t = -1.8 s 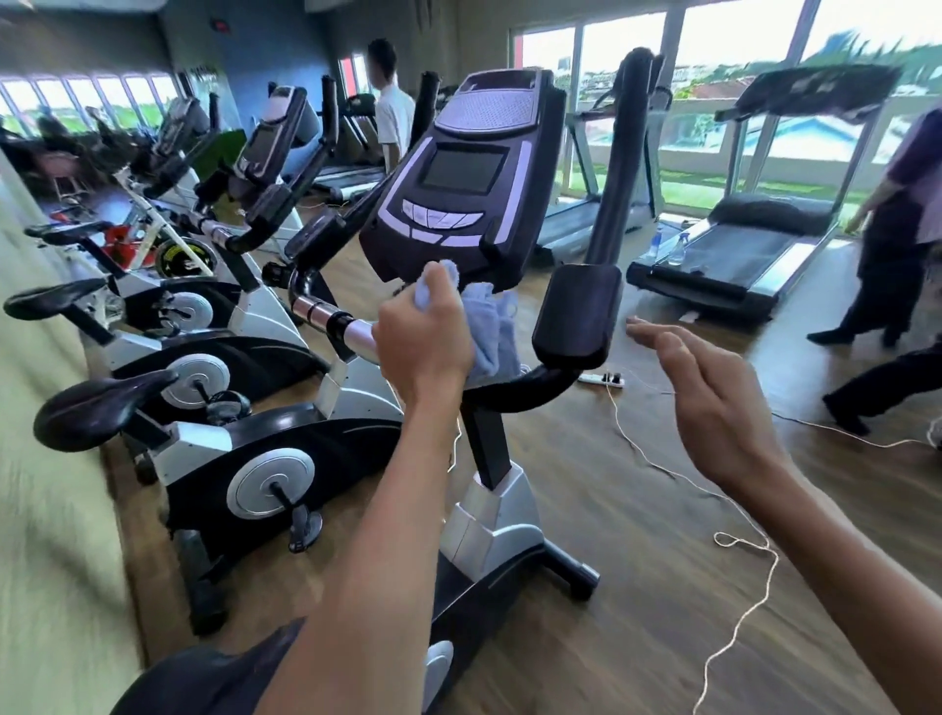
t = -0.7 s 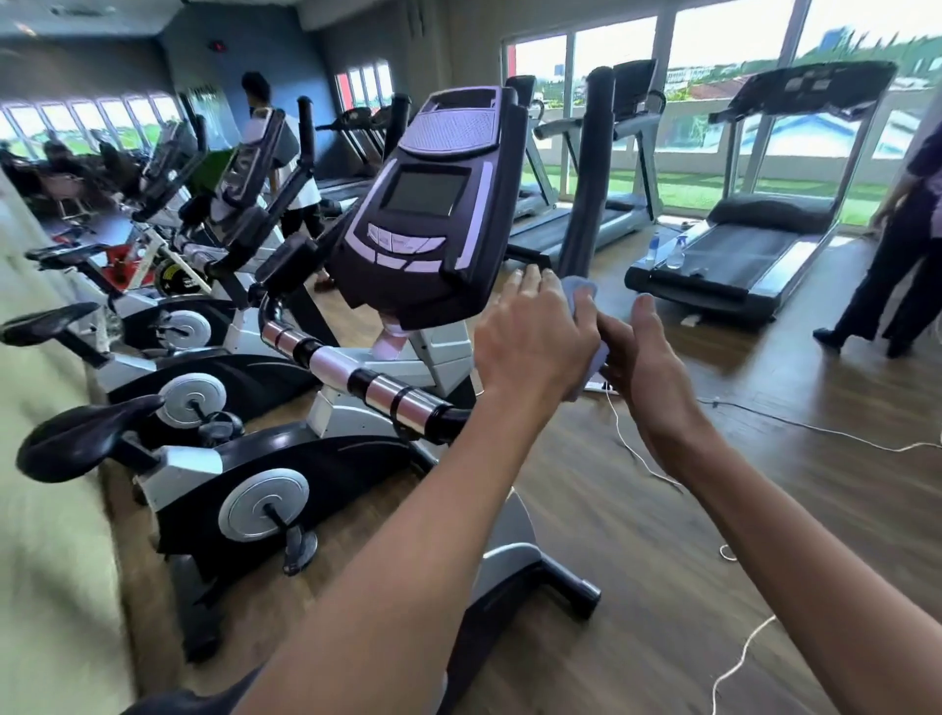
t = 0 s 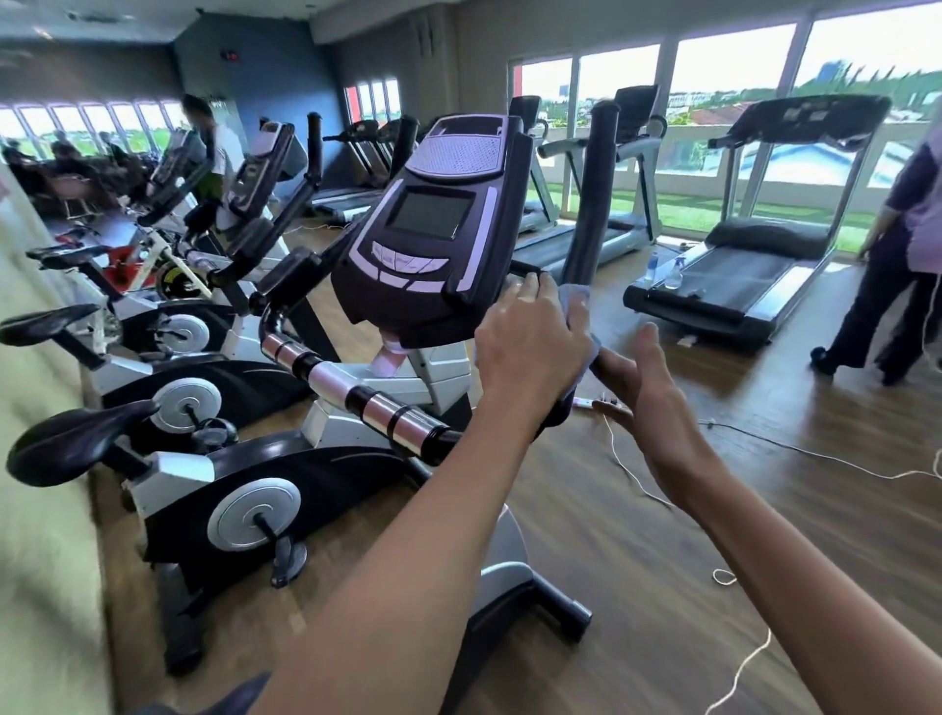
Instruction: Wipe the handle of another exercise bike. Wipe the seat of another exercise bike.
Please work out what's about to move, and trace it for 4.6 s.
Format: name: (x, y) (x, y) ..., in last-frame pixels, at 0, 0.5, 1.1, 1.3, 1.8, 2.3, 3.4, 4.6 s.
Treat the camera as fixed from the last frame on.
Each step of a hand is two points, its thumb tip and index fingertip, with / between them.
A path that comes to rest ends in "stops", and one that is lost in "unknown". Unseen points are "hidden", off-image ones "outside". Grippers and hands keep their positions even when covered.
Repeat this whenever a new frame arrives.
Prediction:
light blue cleaning cloth: (574, 317) (560, 314) (561, 347) (558, 319) (586, 265) (824, 430) (715, 299) (515, 262)
left hand: (573, 298)/(540, 287) (564, 278)/(535, 296) (567, 305)/(539, 305) (563, 300)/(537, 306) (600, 247)/(570, 252) (817, 371)/(808, 395) (717, 277)/(707, 298) (507, 254)/(505, 261)
right hand: (640, 322)/(570, 335) (640, 327)/(576, 337) (634, 333)/(573, 330) (639, 352)/(580, 354) (647, 322)/(589, 341) (832, 383)/(772, 398) (719, 285)/(711, 297) (513, 252)/(514, 261)

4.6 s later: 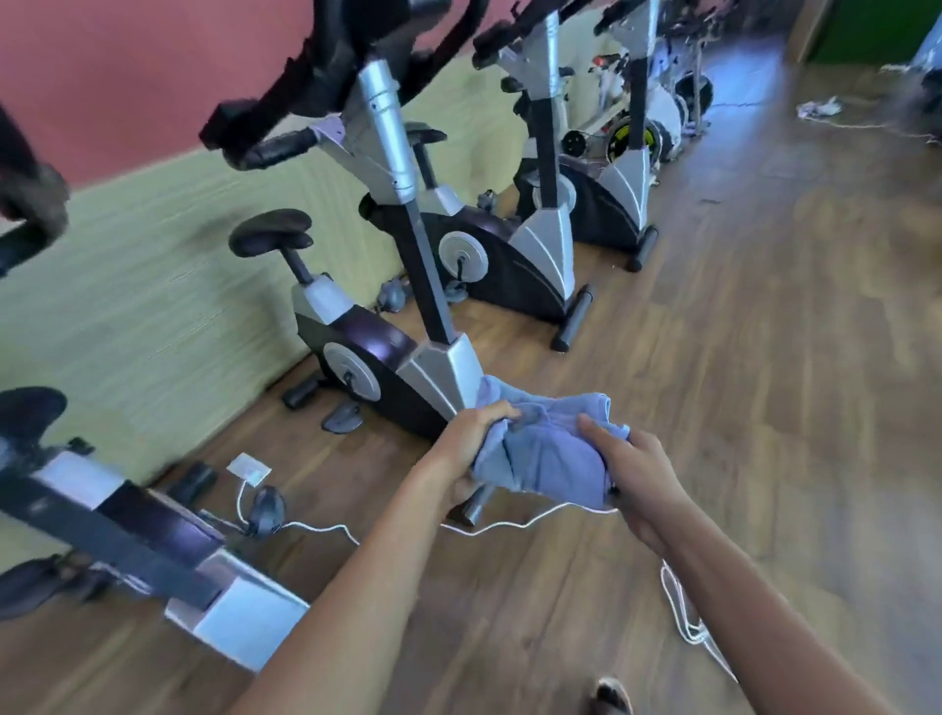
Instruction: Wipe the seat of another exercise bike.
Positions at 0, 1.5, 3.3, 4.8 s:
light blue cleaning cloth: (545, 445) (241, 318) (0, 395) outside
left hand: (534, 413)/(534, 420) (217, 336)/(220, 331) outside outside
right hand: (579, 423)/(566, 440) (255, 297)/(249, 300) outside/(1, 379) outside

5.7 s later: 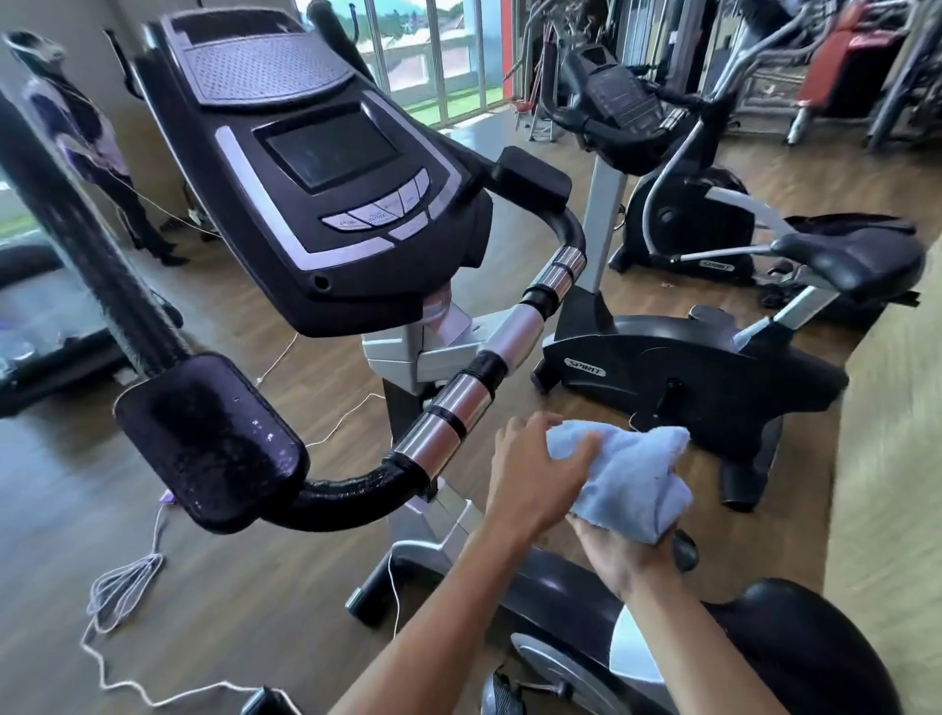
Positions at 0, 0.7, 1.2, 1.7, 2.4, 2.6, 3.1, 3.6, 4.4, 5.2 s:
light blue cleaning cloth: (624, 476) (613, 468) (603, 416) (427, 239) (26, 262) (4, 211) (24, 217) (61, 185) (31, 205) (41, 207)
left hand: (598, 431)/(568, 422) (629, 449)/(601, 445) (630, 433)/(618, 455) (353, 163)/(382, 257) outside/(1, 175) outside outside/(40, 115) (15, 40)/(76, 83) outside/(48, 100) outside/(59, 142)
right hand: (599, 461)/(594, 460) (628, 443)/(603, 440) (617, 424)/(606, 402) (390, 248)/(423, 218) outside/(32, 169) outside/(45, 139) (6, 235)/(49, 143) (36, 186)/(74, 102) (12, 205)/(58, 130) (18, 209)/(63, 140)

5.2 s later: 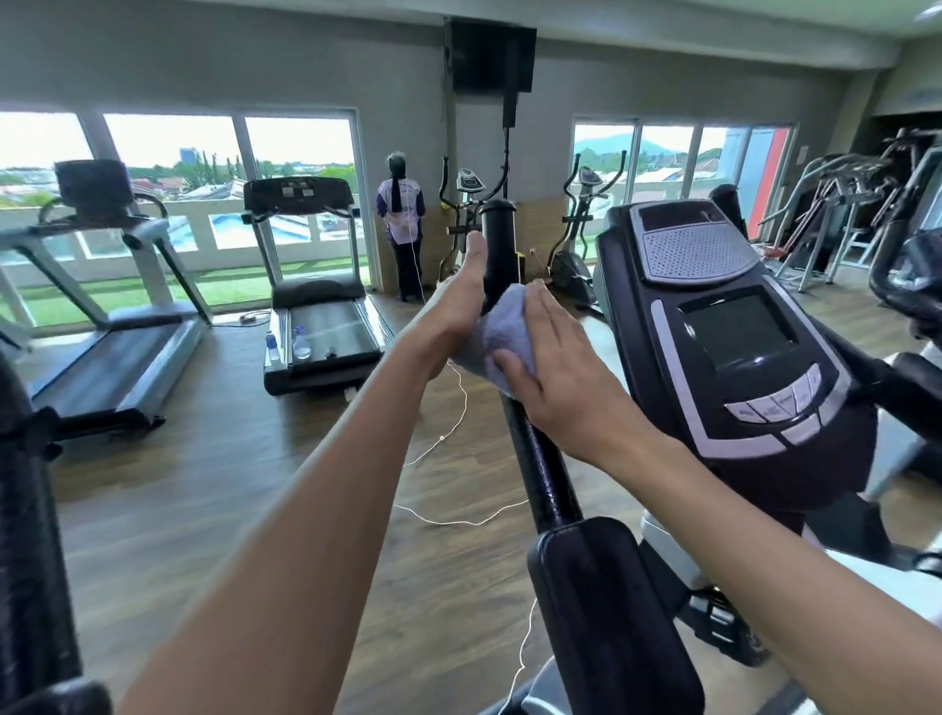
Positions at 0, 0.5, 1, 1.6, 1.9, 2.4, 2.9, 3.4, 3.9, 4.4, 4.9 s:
light blue cleaning cloth: (500, 338) (492, 247) (508, 430) (488, 395) (520, 498) (522, 483) (509, 458) (522, 409) (509, 397) (546, 370) (501, 350)
left hand: (480, 224)/(502, 278) (444, 173)/(514, 275) (457, 198)/(522, 268) (447, 223)/(516, 280) (461, 251)/(524, 294) (463, 257)/(520, 294) (446, 249)/(513, 292) (447, 244)/(518, 298) (451, 241)/(518, 299) (448, 245)/(522, 298) (442, 251)/(523, 296)
right hand: (499, 343)/(528, 288) (471, 253)/(526, 207) (503, 455)/(489, 385) (469, 367)/(475, 374) (513, 476)/(489, 476) (500, 448)/(485, 446) (491, 422)/(477, 417) (507, 434)/(523, 365) (529, 383)/(519, 358) (542, 394)/(553, 330) (483, 363)/(506, 293)

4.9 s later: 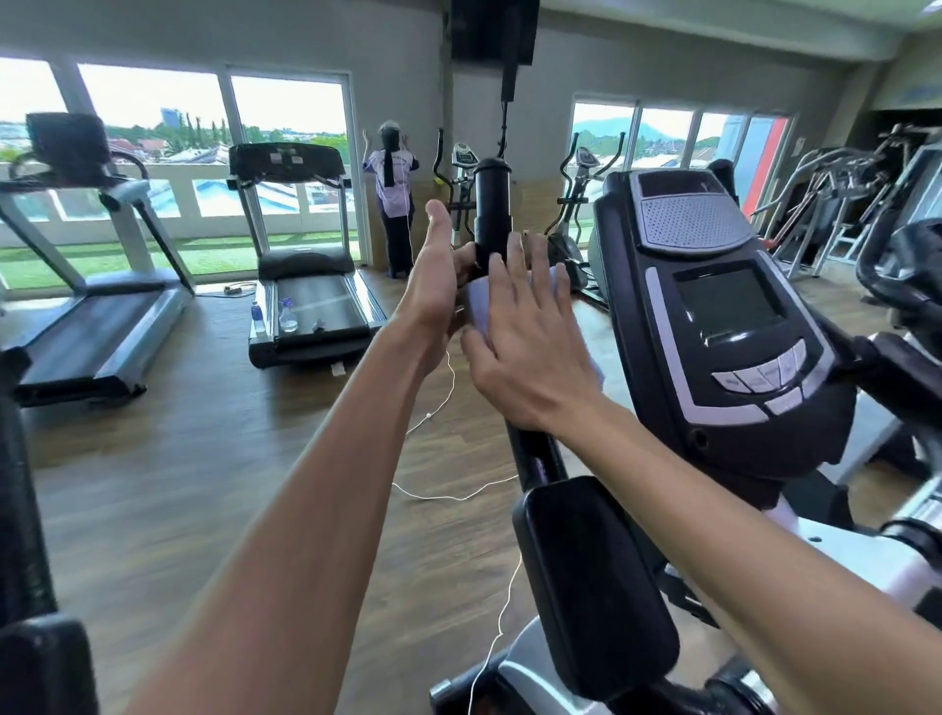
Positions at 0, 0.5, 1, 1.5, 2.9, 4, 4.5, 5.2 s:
light blue cleaning cloth: (493, 310) (492, 320) (489, 348) (498, 357) (509, 402) (485, 370) (491, 392) (485, 314)
left hand: (436, 205)/(518, 256) (447, 202)/(510, 251) (432, 200)/(510, 259) (417, 211)/(497, 259) (414, 217)/(493, 252) (440, 229)/(500, 264) (442, 234)/(499, 259) (445, 221)/(500, 258)
right hand: (474, 321)/(500, 252) (490, 324)/(497, 265) (488, 351)/(487, 302) (504, 357)/(513, 298) (512, 408)/(511, 341) (487, 353)/(502, 300) (497, 370)/(508, 313) (489, 300)/(509, 256)

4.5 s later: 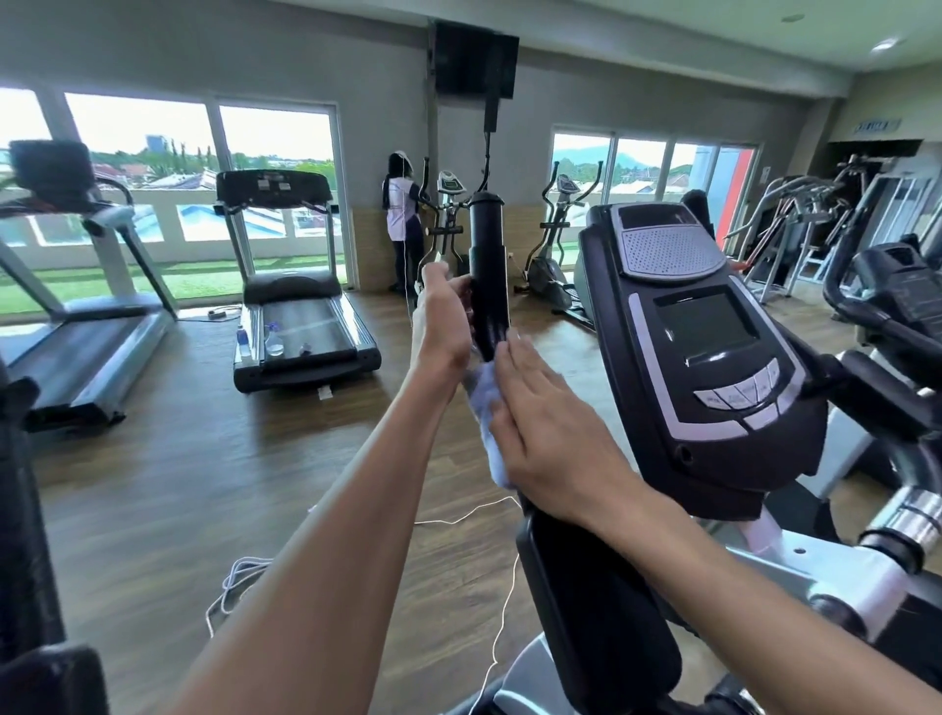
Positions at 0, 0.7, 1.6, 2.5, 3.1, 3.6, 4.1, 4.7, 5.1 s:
light blue cleaning cloth: (489, 413) (481, 339) (490, 377) (533, 504) (578, 585) (567, 581) (570, 573) stops
left hand: (439, 264)/(492, 286) (442, 252)/(493, 285) (443, 249)/(508, 287) (500, 336)/(486, 351) (501, 344)/(492, 355) (499, 348)/(505, 360) (505, 351)/(508, 362) (542, 400)/(520, 434) (524, 452)/(536, 393)
right hand: (495, 392)/(502, 337) (485, 326)/(502, 284) (462, 412)/(496, 347) (558, 514)/(555, 452) (589, 644)/(575, 549) (576, 636)/(563, 545) (584, 610)/(576, 520) (563, 569)/(545, 454) (575, 578)/(560, 479)

